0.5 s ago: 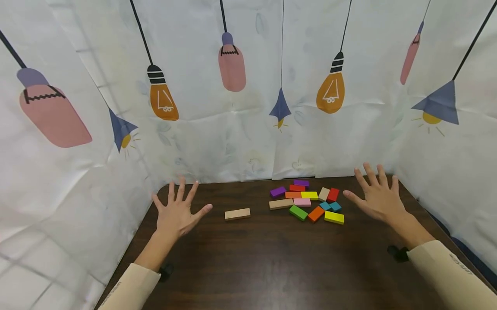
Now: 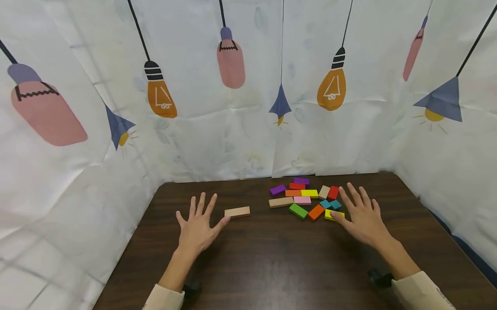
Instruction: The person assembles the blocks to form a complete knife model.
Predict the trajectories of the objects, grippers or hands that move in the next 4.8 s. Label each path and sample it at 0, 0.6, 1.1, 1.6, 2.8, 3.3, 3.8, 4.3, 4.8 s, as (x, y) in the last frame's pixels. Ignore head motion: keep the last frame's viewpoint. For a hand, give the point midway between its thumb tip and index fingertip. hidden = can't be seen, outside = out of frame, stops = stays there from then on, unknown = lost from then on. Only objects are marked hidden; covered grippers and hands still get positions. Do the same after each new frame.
left hand: (213, 208) (222, 209) (223, 210) (221, 211) (222, 215) (221, 218) stops
right hand: (331, 201) (314, 205) (302, 200) (290, 195) (283, 198) (283, 202) (280, 203) (277, 207) (272, 208)

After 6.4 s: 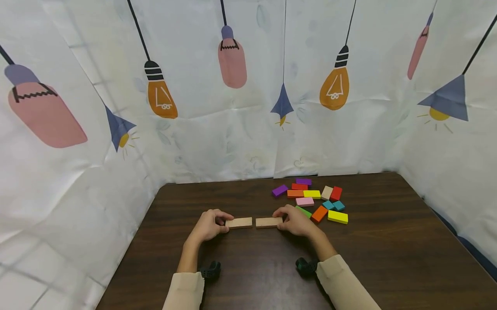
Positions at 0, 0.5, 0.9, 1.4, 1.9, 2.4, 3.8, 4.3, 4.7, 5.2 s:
right hand: (269, 224) (265, 224) (265, 224) (265, 224) (266, 222) (266, 223) (265, 224) (271, 216) (293, 204) (300, 211)

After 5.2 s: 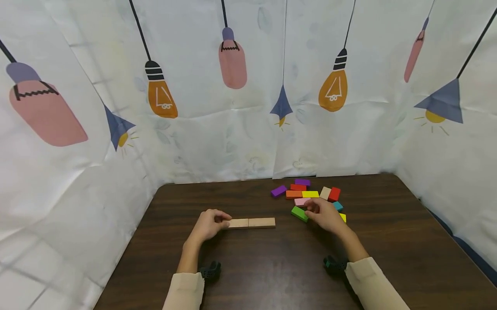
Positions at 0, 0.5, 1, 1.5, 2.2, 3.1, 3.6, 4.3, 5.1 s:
green block: (300, 214) (301, 214) (299, 214) (293, 220) (289, 221) (284, 222) stops
right hand: (299, 211) (298, 216) (297, 219) (290, 222) (287, 224) (282, 224) (281, 225) (281, 225) (313, 207)

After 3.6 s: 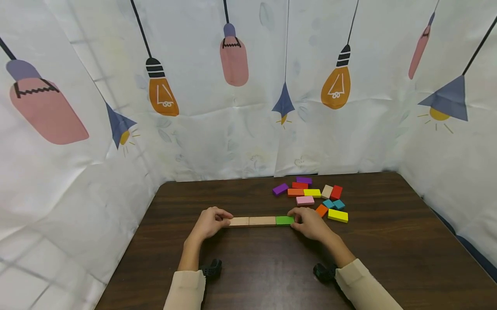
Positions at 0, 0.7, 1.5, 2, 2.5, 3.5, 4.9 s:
orange block: hidden hidden (319, 213) (319, 213) (318, 213) (313, 214) (303, 221)
right hand: (283, 223) (283, 223) (315, 206) (318, 208) (315, 212) (312, 216) (303, 225)

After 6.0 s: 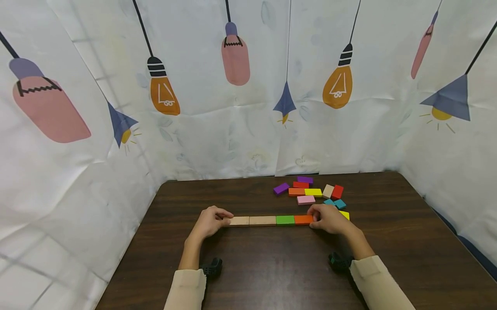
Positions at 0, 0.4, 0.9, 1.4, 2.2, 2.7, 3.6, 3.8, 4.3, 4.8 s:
yellow block: (345, 215) (345, 215) (345, 215) (345, 215) (345, 215) (339, 215) (334, 216) (332, 217) (327, 216) (322, 217)
right hand: (303, 224) (303, 222) (302, 222) (302, 222) (331, 203) (339, 213) (335, 219) (332, 218) (326, 218) (322, 218)

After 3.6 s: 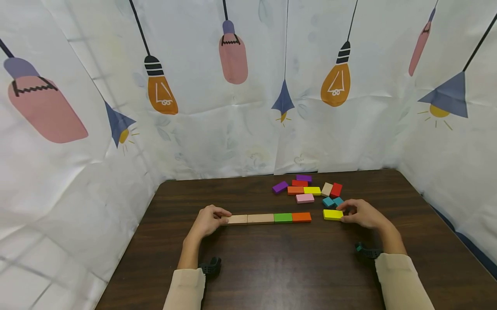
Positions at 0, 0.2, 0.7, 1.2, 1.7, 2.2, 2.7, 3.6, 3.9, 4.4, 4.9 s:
yellow block: (333, 214) (331, 215) (325, 214) (321, 215) stops
right hand: (333, 217) (331, 217) (325, 216) (321, 217) (319, 217) (319, 217) (319, 218) (327, 207) (338, 196) (339, 186) (332, 188)

